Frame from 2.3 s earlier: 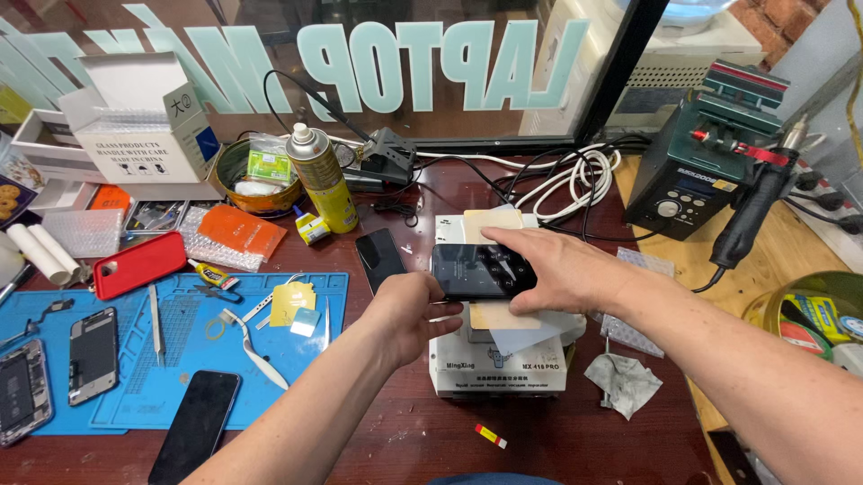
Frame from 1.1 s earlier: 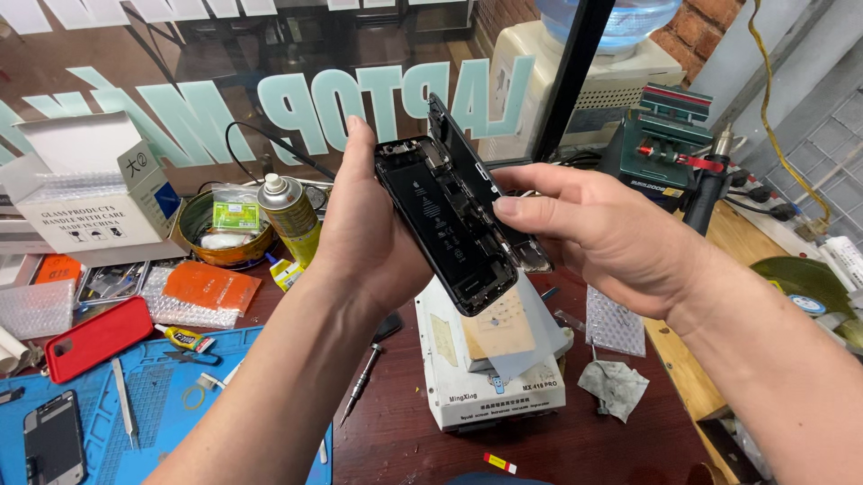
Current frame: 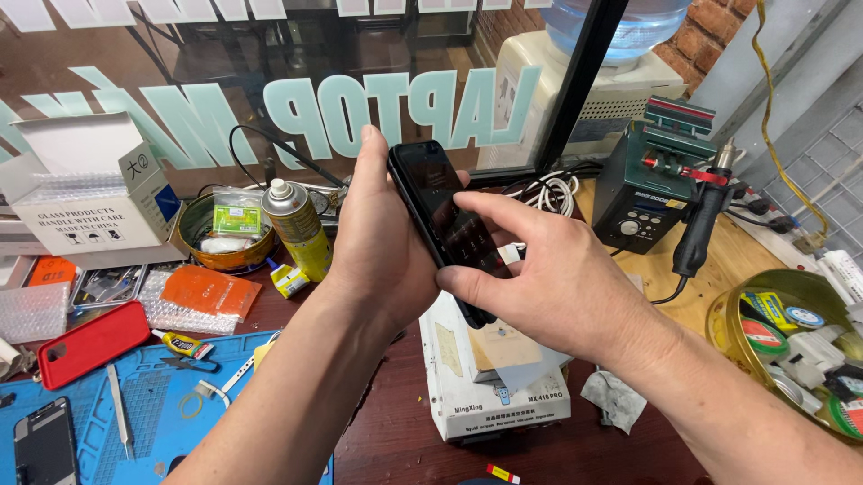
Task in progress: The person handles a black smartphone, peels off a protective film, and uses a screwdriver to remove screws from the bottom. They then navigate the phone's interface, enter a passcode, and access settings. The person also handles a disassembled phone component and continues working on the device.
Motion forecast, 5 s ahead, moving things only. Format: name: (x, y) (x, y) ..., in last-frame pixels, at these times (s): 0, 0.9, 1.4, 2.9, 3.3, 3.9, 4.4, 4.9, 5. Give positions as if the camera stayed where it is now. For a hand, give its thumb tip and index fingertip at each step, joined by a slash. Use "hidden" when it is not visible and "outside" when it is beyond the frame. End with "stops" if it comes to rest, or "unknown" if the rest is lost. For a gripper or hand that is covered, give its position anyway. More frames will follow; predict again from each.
black smartphone: (448, 222) (453, 240) (459, 241) (490, 228) (491, 237) (495, 266) (489, 261) (499, 266) (497, 267)
left hand: (360, 132)/(444, 161) (409, 166)/(454, 171) (417, 174)/(423, 184) (457, 164)/(462, 161) (475, 162)/(491, 168) (477, 183)/(493, 184) (457, 192)/(464, 180) (478, 218)/(480, 216) (479, 223)/(481, 218)
right hand: (447, 280)/(458, 198) (482, 221)/(501, 177) (499, 233)/(487, 218) (522, 194)/(517, 194) (552, 195)/(524, 198) (536, 194)/(508, 195) (499, 209)/(489, 171) (515, 235)/(500, 223) (515, 239)/(500, 224)

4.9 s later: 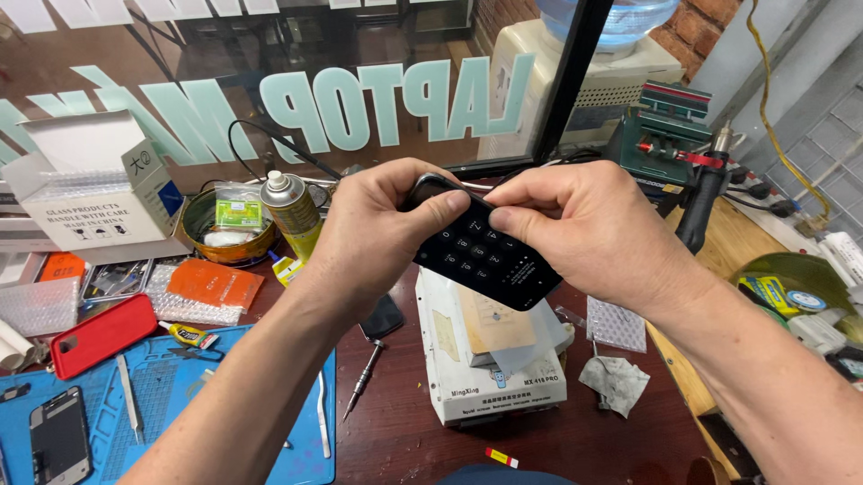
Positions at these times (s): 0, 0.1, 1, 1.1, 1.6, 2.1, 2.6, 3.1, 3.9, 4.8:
black smartphone: (483, 249) (481, 251) (458, 246) (458, 251) (472, 271) (468, 246) (514, 230) (499, 261) (205, 335) (216, 321)
left hand: (460, 202)/(464, 201) (462, 208)/(465, 203) (398, 217)/(409, 224) (400, 223)/(410, 229) (440, 264)/(457, 267) (445, 233)/(444, 235) (511, 276)/(456, 202) (487, 275)/(484, 241) (180, 319)/(178, 319) (215, 317)/(216, 312)
right hand: (497, 219)/(483, 208) (497, 223)/(484, 209) (527, 217)/(508, 234) (523, 220)/(509, 240) (525, 217)/(511, 233) (513, 217)/(492, 226) (551, 208)/(516, 194) (519, 235)/(490, 249) (340, 313)/(338, 305) (339, 318)/(344, 315)

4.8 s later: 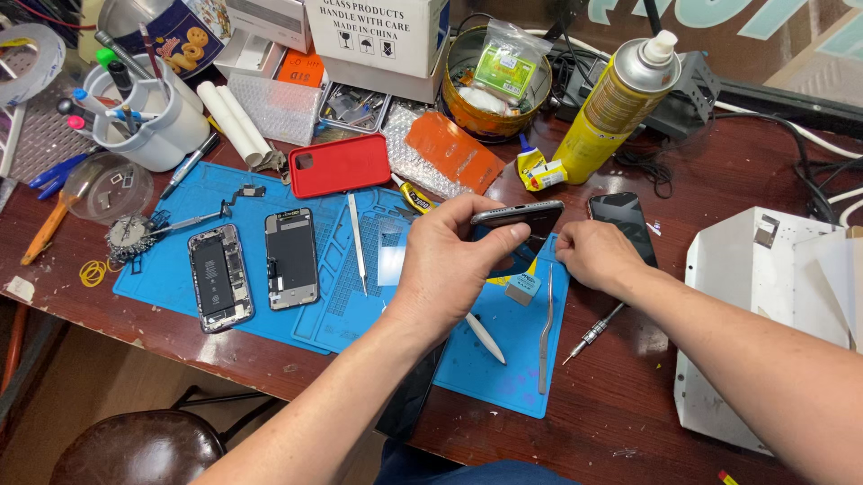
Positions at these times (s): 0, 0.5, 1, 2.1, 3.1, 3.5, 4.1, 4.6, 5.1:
black smartphone: (518, 233) (741, 252) outside outside outside outside outside outside outside
left hand: (524, 231)/(515, 221) (757, 244)/(737, 232) outside outside outside outside outside outside outside
right hand: (560, 254)/(563, 252) (860, 224)/(840, 227) outside outside outside outside outside (846, 438)/(855, 445) outside

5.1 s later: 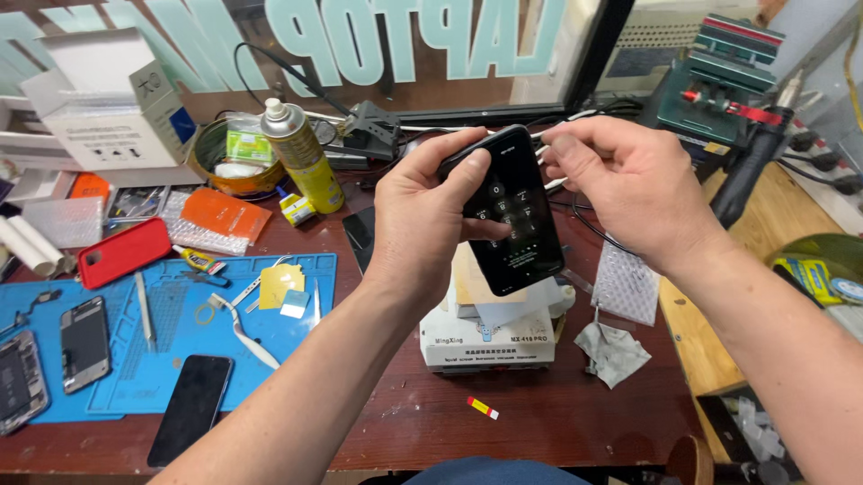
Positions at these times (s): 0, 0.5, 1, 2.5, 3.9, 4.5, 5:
black smartphone: (506, 212) (355, 212) (206, 228) (496, 206) (490, 215) stops
silver precision screwdriver: (343, 324) (343, 324) (371, 317) (653, 57) (532, 70) (481, 59) (484, 68)
left hand: (484, 157)/(493, 132) (291, 162)/(301, 139) (148, 183)/(168, 161) (502, 167)/(513, 147) (497, 180)/(509, 164) (497, 178)/(510, 166) (500, 180)/(512, 171)
right hand: (564, 146)/(543, 143) (408, 170)/(395, 193) (356, 297)/(379, 307) (644, 64)/(648, 41) (519, 101)/outside (486, 99)/outside (484, 112)/(498, 0)

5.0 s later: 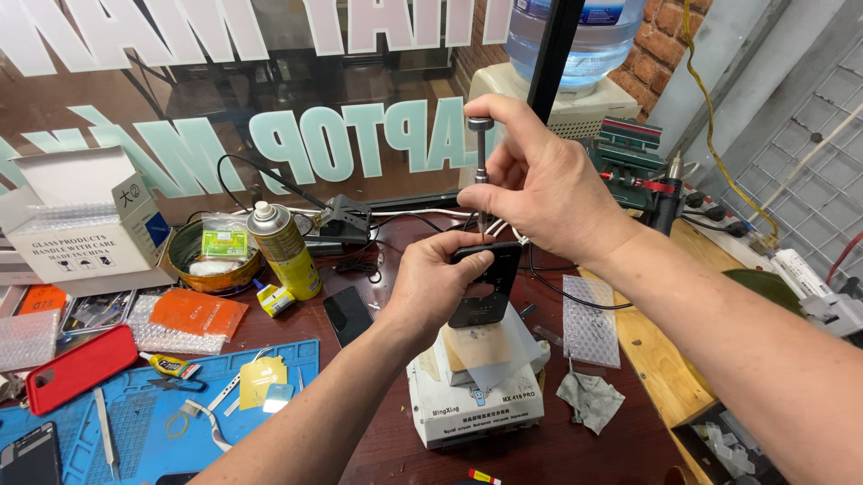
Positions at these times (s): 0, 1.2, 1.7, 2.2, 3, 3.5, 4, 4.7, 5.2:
black smartphone: (484, 284) (483, 283) (484, 284) (487, 284) (485, 285) (483, 286) (492, 276) (499, 239) (492, 255)
silver precision screwdriver: (481, 172) (484, 167) (484, 168) (484, 170) (496, 178) (505, 180) (545, 148) (569, 262) (562, 263)
left hand: (488, 254)/(496, 246) (487, 250)/(494, 240) (490, 253)/(496, 243) (493, 254)/(498, 246) (492, 260)/(498, 252) (489, 261)/(495, 252) (496, 274)/(477, 222) (497, 250)/(463, 185) (500, 273)/(473, 187)
right hand: (476, 202)/(480, 124) (477, 172)/(474, 98) (476, 181)/(484, 113) (468, 185)/(475, 99) (478, 196)/(498, 114) (484, 201)/(514, 114) (535, 173)/(583, 92) (552, 215)/(533, 237) (531, 233)/(515, 234)

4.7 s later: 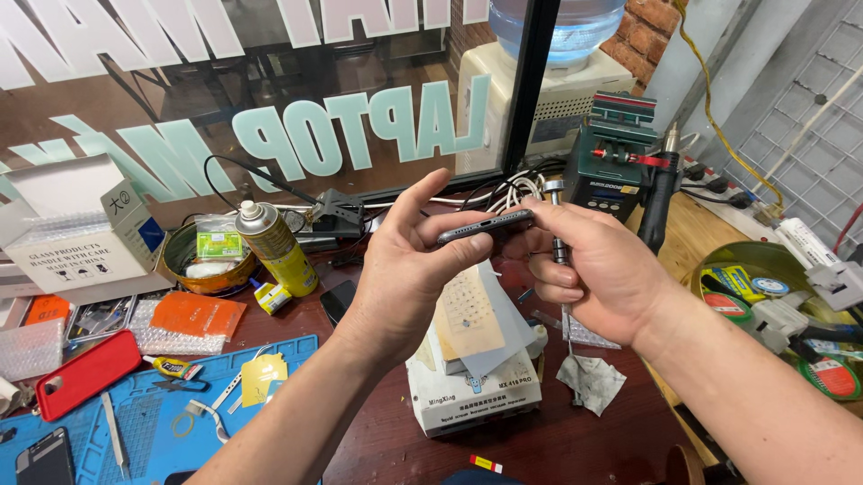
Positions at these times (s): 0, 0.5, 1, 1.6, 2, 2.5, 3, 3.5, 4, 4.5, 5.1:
black smartphone: (485, 229) (480, 247) (447, 227) (449, 219) (459, 241) (476, 214) (450, 212) (441, 226) (371, 239) (344, 244) (364, 240)
silver precision screwdriver: (560, 249) (552, 251) (522, 241) (489, 242) (495, 254) (513, 228) (533, 199) (522, 220) (526, 213) (514, 215) (412, 239)
left hand: (482, 242)/(446, 175) (487, 265)/(456, 177) (418, 231)/(439, 214) (453, 239)/(454, 208) (440, 199)/(426, 179) (429, 212)/(461, 216) (403, 197)/(436, 192) (391, 215)/(431, 203) (360, 199)/(405, 202) (300, 187)/(405, 179) (288, 191)/(393, 206)
right hand: (540, 201)/(521, 225) (519, 221)/(503, 223) (494, 263)/(479, 199) (446, 290)/(456, 204) (468, 287)/(455, 229) (521, 210)/(487, 242) (504, 199)/(478, 199) (486, 233)/(475, 170) (491, 215)/(468, 200) (482, 227)/(463, 217) (377, 280)/(391, 257)

